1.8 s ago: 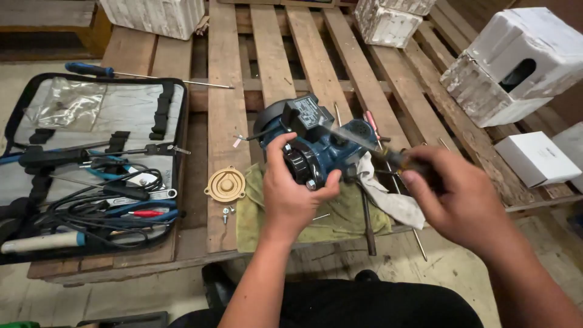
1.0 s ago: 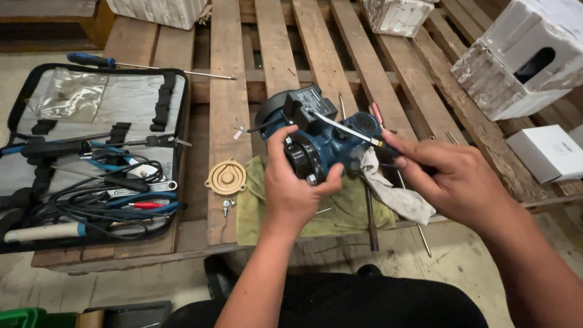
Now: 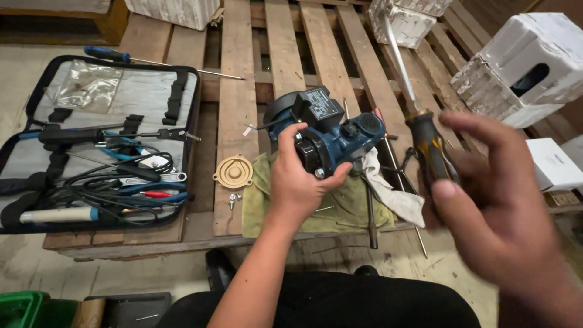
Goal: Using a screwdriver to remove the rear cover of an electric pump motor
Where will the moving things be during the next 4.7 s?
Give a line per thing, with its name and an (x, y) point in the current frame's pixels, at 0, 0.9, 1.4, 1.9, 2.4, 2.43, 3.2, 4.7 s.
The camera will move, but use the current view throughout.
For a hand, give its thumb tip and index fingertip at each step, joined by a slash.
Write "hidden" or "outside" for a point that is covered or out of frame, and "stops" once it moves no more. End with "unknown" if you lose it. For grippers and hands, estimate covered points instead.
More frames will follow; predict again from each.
blue electric water pump: (323, 133) (324, 135) (320, 131) (321, 131) (324, 134) (324, 133) (328, 131) (336, 135)
black and yellow flathead screwdriver: (419, 118) (384, 137) (367, 151) (352, 152) (376, 148) (378, 135) (383, 131) (386, 133)
left hand: (346, 167)/(304, 129) (348, 167)/(304, 130) (347, 166)/(302, 127) (340, 165)/(301, 126) (347, 170)/(301, 127) (347, 170)/(300, 126) (350, 171)/(300, 122) (345, 161)/(337, 123)
right hand: (437, 187)/(446, 125) (405, 154)/(385, 129) (379, 211)/(375, 147) (338, 205)/(357, 146) (378, 211)/(390, 164) (379, 202)/(389, 154) (421, 146)/(398, 124) (426, 149)/(393, 126)

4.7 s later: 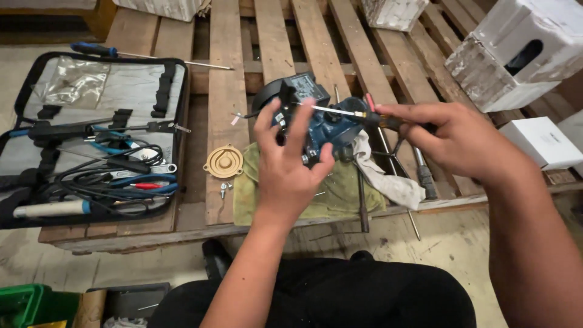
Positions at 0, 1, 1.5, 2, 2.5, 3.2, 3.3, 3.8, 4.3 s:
blue electric water pump: (314, 120) (314, 110) (314, 110) (322, 104) (319, 114) (306, 126) stops
black and yellow flathead screwdriver: (367, 117) (332, 133) (321, 130) (314, 116) (303, 108) (313, 97) (318, 90) (312, 104) (325, 113)
left hand: (326, 146)/(312, 107) (309, 146)/(331, 101) (328, 138)/(287, 100) (314, 131)/(284, 111) (320, 146)/(279, 118) (317, 148)/(280, 118) (318, 147)/(282, 118) (320, 146)/(284, 119) (322, 149)/(287, 121)
right hand: (407, 131)/(374, 109) (299, 193)/(321, 144) (266, 202)/(284, 138) (230, 150)/(243, 150) (229, 86)/(234, 98) (253, 53)/(267, 66) (266, 34)/(272, 47) (243, 57)/(251, 77) (251, 64)/(257, 83)

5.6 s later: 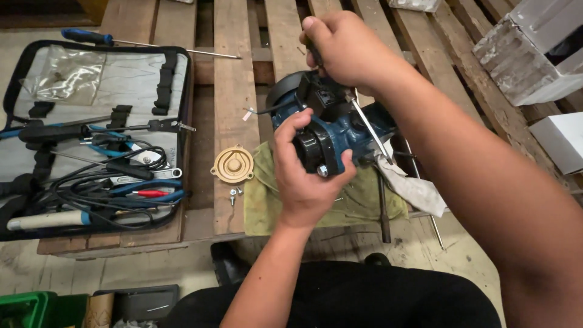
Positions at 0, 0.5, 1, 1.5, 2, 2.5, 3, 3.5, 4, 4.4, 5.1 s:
blue electric water pump: (328, 126) (327, 125) (326, 122) (326, 123) (326, 123) (326, 120) (360, 111) (374, 120) (366, 124) (355, 124) (354, 123)
black and yellow flathead screwdriver: (351, 98) (354, 106) (356, 102) (358, 103) (360, 106) (379, 67) (464, 171) (458, 179) (458, 145) (427, 142) (374, 151)
left hand: (346, 151)/(306, 119) (344, 151)/(304, 120) (343, 150)/(303, 117) (342, 149)/(303, 117) (344, 149)/(306, 117) (339, 148)/(302, 114) (370, 138)/(356, 109) (372, 118)/(365, 104) (370, 117)/(359, 103) (370, 134)/(346, 111) (357, 145)/(365, 102)
right hand: (305, 20)/(304, 46) (299, 33)/(309, 40) (321, 21)/(327, 48) (322, 17)/(328, 42) (328, 23)/(336, 36) outside/(372, 5) (502, 116)/(481, 114) (498, 134)/(484, 134) (519, 136)/(511, 145) (455, 176)/(444, 138) (361, 198)/(388, 147)

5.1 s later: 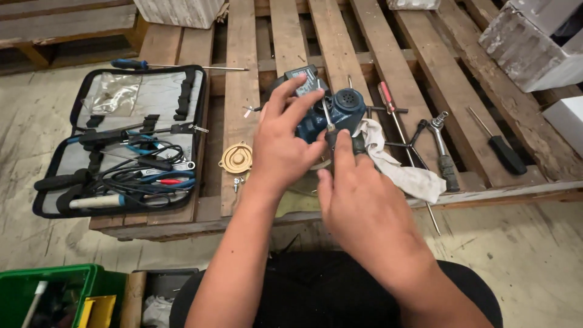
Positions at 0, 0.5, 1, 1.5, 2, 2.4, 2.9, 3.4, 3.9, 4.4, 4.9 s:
blue electric water pump: (317, 114) (313, 113) (308, 113) (312, 114) (316, 117) (317, 117) (318, 117) (318, 117) (319, 116) (326, 116) (330, 118)
black and yellow flathead screwdriver: (332, 135) (318, 133) (315, 139) (372, 114) (370, 113) (369, 118) (367, 121) (366, 123) (366, 123) (500, 101) (502, 105)
left hand: (323, 133)/(322, 95) (314, 127)/(322, 94) (292, 136)/(314, 93) (329, 132)/(289, 84) (327, 132)/(324, 103) (328, 132)/(326, 103) (329, 132)/(326, 103) (330, 132)/(326, 102) (329, 133)/(326, 101) (330, 108)/(327, 99) (330, 108)/(327, 97)
right hand: (322, 176)/(345, 131) (298, 187)/(329, 131) (297, 173)/(322, 127) (414, 132)/(388, 108) (409, 122)/(385, 105) (407, 134)/(385, 115) (408, 139)/(384, 117) (404, 145)/(385, 119) (403, 145)/(386, 118) (533, 138)/(523, 123) (533, 144)/(525, 130)

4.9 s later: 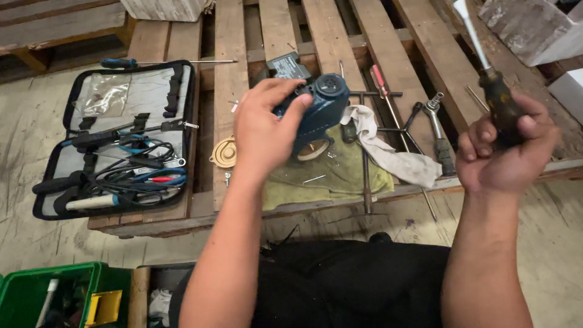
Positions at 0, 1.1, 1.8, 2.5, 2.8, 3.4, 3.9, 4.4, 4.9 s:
black and yellow flathead screwdriver: (491, 80) (364, 110) (344, 111) (328, 109) (325, 111) (316, 116) (314, 118) (379, 87) (390, 117)
left hand: (307, 95)/(305, 84) (315, 111)/(258, 42) (314, 110)/(307, 83) (318, 102)/(301, 82) (317, 104)/(300, 84) (318, 104)/(301, 80) (317, 105)/(301, 81) (315, 104)/(269, 52) (309, 99)/(303, 83)
right hand: (525, 121)/(516, 106) (398, 121)/(383, 103) (390, 117)/(370, 113) (386, 114)/(366, 111) (382, 119)/(366, 114) (379, 123)/(364, 122) (377, 125)/(363, 125) (469, 110)/(463, 100) (405, 136)/(403, 112)

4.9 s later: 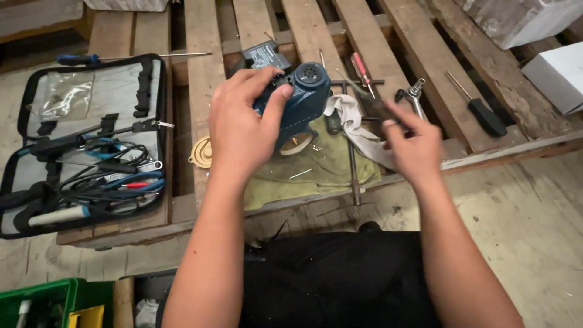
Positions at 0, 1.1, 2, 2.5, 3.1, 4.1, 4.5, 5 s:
blue electric water pump: (287, 95) (277, 90) (269, 91) (269, 90) (297, 61) (301, 99) (286, 91) (282, 88)
black and yellow flathead screwdriver: (375, 106) (344, 99) (331, 103) stops
left hand: (289, 91)/(281, 73) (280, 125)/(230, 72) (269, 119)/(241, 88) (283, 126)/(229, 82) (306, 74)/(269, 37) (323, 146)/(310, 105) (312, 131)/(270, 91) (300, 126)/(257, 90)
right hand: (389, 124)/(386, 100) (347, 123)/(358, 96) (291, 146)/(293, 153) (291, 146)/(296, 154) (309, 122)/(310, 138) (334, 161)/(330, 152) (325, 149)/(335, 157) (314, 145)/(319, 141)

